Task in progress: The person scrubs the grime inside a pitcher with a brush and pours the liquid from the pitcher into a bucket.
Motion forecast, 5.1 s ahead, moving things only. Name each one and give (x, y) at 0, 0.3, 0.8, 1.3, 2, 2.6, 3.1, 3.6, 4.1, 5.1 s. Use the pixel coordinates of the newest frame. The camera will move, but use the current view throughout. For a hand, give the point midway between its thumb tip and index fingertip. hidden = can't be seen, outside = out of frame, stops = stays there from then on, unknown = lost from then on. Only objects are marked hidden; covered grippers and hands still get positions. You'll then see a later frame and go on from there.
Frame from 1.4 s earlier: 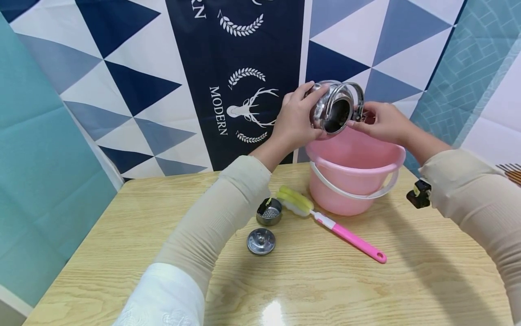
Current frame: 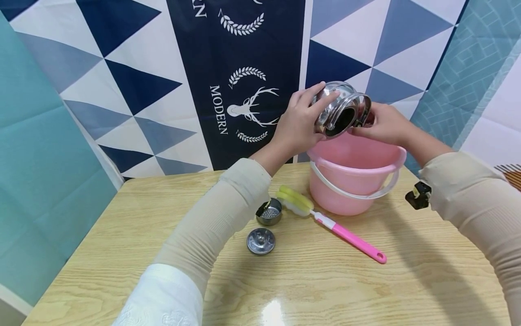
stainless steel kettle: (339, 108) (340, 108) (341, 107) (344, 105) (346, 102) (348, 97) (350, 95) (350, 94) (352, 95) (349, 101)
left hand: (340, 114) (342, 115) (344, 115) (346, 113) (347, 111) (350, 108) (352, 108) (352, 104) (351, 104) (347, 109)
right hand: (361, 124) (361, 125) (361, 125) (364, 124) (366, 121) (367, 116) (369, 113) (368, 109) (369, 109) (372, 106)

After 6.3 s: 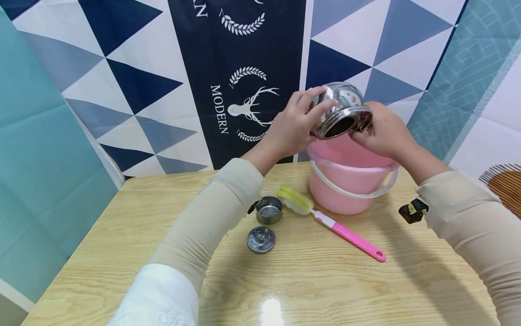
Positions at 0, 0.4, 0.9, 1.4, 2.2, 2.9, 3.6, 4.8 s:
stainless steel kettle: (339, 110) (332, 114) (322, 116) (309, 123) (281, 150) (249, 175) (230, 186) (228, 198)
left hand: (336, 118) (329, 120) (318, 114) (306, 116) (274, 140) (244, 166) (225, 179) (223, 192)
right hand: (364, 122) (360, 130) (354, 126) (346, 124) (313, 146) (279, 168) (262, 181) (266, 182)

